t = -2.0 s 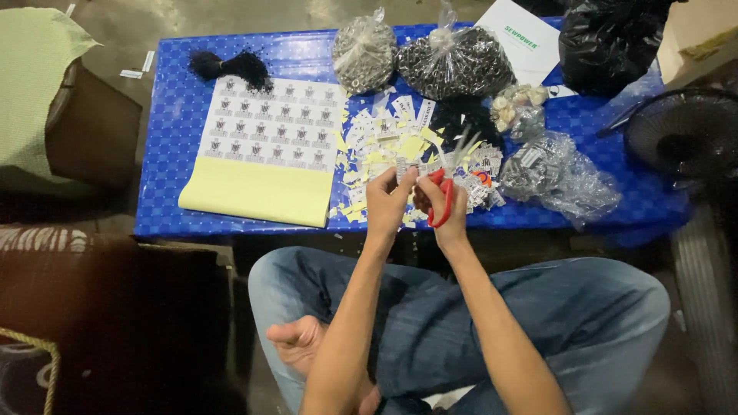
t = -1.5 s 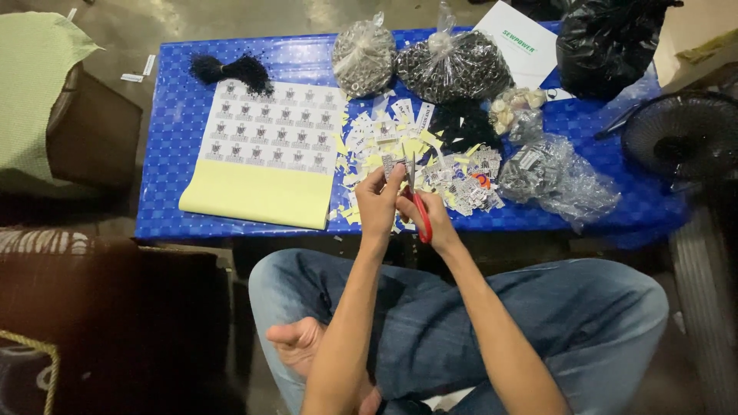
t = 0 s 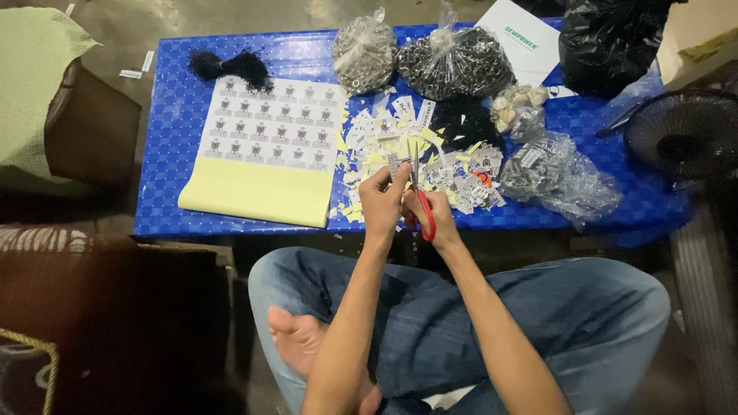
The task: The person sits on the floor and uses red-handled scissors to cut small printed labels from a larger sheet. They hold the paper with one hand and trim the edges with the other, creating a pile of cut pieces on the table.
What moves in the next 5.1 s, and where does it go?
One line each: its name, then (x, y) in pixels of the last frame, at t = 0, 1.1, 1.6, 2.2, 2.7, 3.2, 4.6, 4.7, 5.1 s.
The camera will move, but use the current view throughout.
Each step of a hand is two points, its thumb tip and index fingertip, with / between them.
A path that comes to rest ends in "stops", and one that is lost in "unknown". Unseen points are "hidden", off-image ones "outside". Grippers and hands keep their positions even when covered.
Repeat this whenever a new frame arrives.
red-handled scissors: (416, 189) (412, 191) (412, 192) (415, 187) (418, 186) (422, 189) (451, 176) stops
small printed label: (398, 165) (392, 168) (390, 169) (396, 173) (401, 179) (414, 182) (417, 176) stops
left hand: (408, 166)/(404, 189) (397, 168)/(398, 187) (400, 168)/(401, 187) (412, 166)/(413, 170) (412, 167)/(415, 171) (418, 169)/(417, 175) (417, 177)/(408, 186) stops
right hand: (400, 190)/(403, 221) (395, 194)/(403, 221) (397, 192)/(404, 221) (409, 185)/(402, 216) (412, 180)/(405, 215) (407, 184)/(406, 216) (423, 177)/(421, 195) (419, 183)/(417, 195) (421, 188)/(421, 190)

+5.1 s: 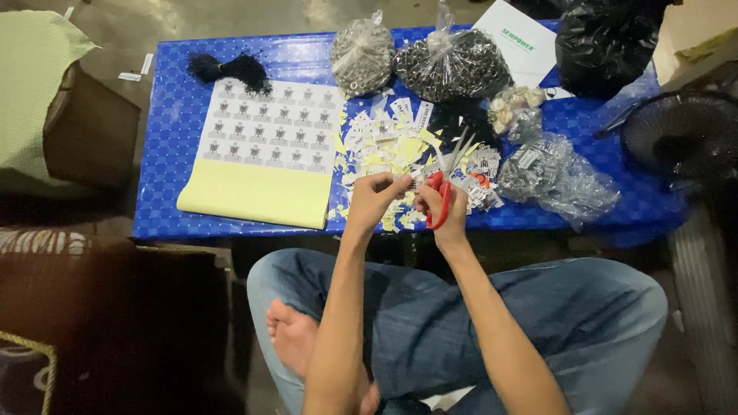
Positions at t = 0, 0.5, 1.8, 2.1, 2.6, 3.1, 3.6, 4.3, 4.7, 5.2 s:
red-handled scissors: (446, 178) (449, 179) (417, 190) (414, 190) stops
small printed label: (415, 178) (408, 171) (395, 171) (390, 166) (386, 161) (384, 157) (385, 151) (391, 151) (397, 150) (399, 150)
left hand: (414, 176)/(409, 188) (420, 175)/(417, 187) (404, 173)/(405, 187) (400, 172)/(399, 185) (396, 169)/(396, 179) (393, 163)/(397, 174) (391, 159)/(394, 169) (397, 163)/(403, 168) stops
right hand: (419, 189)/(420, 192) (418, 181)/(420, 198) (400, 191)/(403, 221) (404, 190)/(409, 219) (400, 193)/(409, 220) stops

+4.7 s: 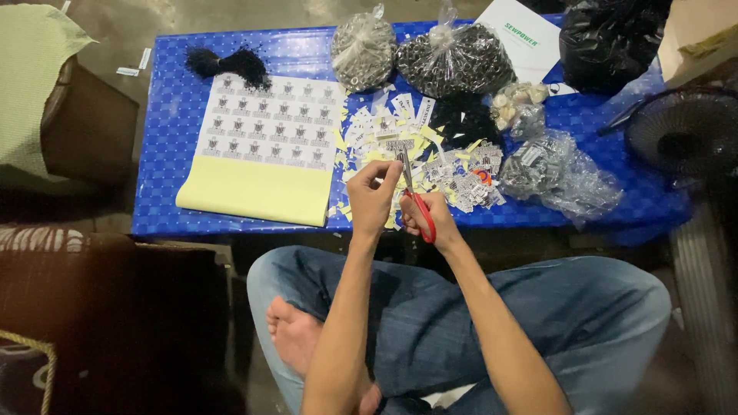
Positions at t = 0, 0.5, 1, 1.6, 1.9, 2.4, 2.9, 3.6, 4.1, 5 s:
red-handled scissors: (412, 193) (413, 192) (413, 191) (410, 192) (411, 192) (414, 189) (409, 189) (407, 195) (411, 192) (457, 173)
small printed label: (399, 148) (401, 147) (400, 147) (396, 148) (395, 152) (396, 155) (387, 166) (388, 157) (387, 156) (419, 161)
left hand: (398, 161)/(404, 164) (401, 161)/(405, 164) (400, 161)/(405, 164) (396, 162)/(402, 165) (398, 160)/(401, 164) (407, 164)/(408, 174) (397, 168)/(397, 177) (395, 164)/(391, 175) (392, 165)/(392, 180) (422, 171)/(427, 179)
right hand: (398, 193)/(406, 221) (398, 193)/(407, 220) (400, 190)/(408, 220) (397, 191)/(411, 222) (396, 190)/(405, 220) (412, 187)/(402, 220) (399, 191)/(401, 222) (393, 195)/(403, 223) (398, 190)/(404, 222) (423, 174)/(425, 194)

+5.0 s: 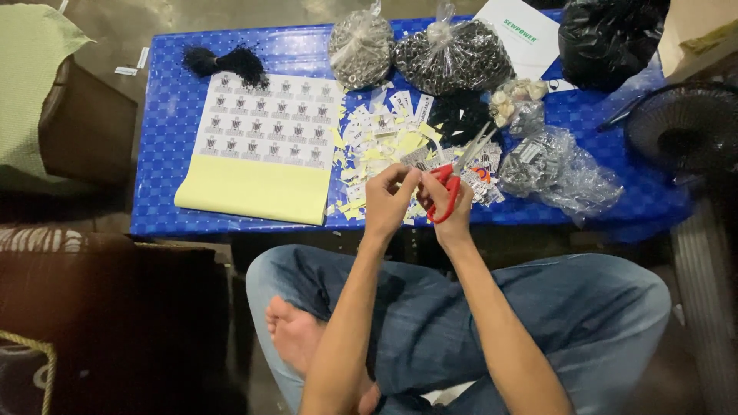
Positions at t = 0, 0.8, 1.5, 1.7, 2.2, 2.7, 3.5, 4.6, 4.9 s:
red-handled scissors: (455, 171) (414, 190) (413, 191) (413, 191) (411, 190) (415, 185) (421, 185) (418, 182) (436, 175)
small printed label: (416, 159) (398, 156) (399, 156) (398, 156) (396, 156) (399, 163) stops
left hand: (420, 170)/(424, 177) (401, 164)/(404, 171) (401, 165)/(404, 171) (400, 165)/(404, 172) (398, 166)/(402, 172) (406, 166)/(407, 175) (406, 168)/(403, 176) (409, 168)/(407, 177) (410, 167)/(407, 182)
right hand: (421, 173)/(423, 192) (395, 196)/(400, 220) (396, 194)/(407, 219) (395, 194)/(407, 220) (395, 195)/(405, 218) (406, 184)/(398, 212) (405, 181)/(405, 217) (404, 179)/(413, 214) (419, 171)/(413, 201)

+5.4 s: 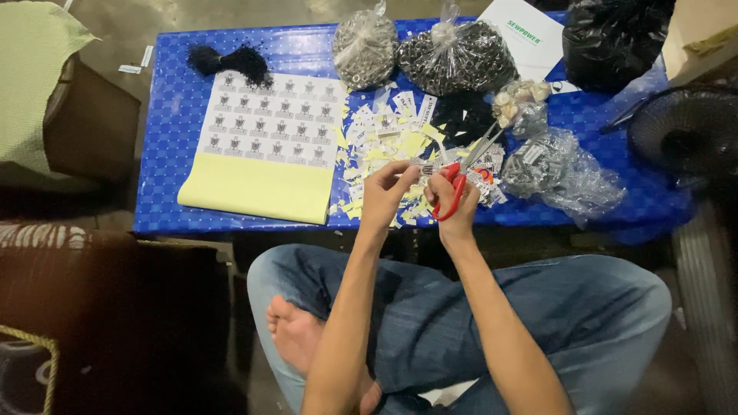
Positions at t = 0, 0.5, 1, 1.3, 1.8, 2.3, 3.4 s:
small printed label: (423, 169) (433, 175) (425, 173) (423, 171) (424, 160) (419, 172) (441, 178)
left hand: (424, 164)/(422, 165) (431, 183)/(425, 181) (430, 173)/(427, 180) (423, 169)/(424, 177) (416, 167)/(422, 173) (407, 166)/(411, 170) (374, 184)/(368, 168)
right hand: (429, 177)/(435, 185) (444, 171)/(445, 182) (435, 171)/(437, 182) (426, 177)/(428, 188) (434, 170)/(433, 175) (421, 182)/(423, 184) (450, 167)/(447, 169)

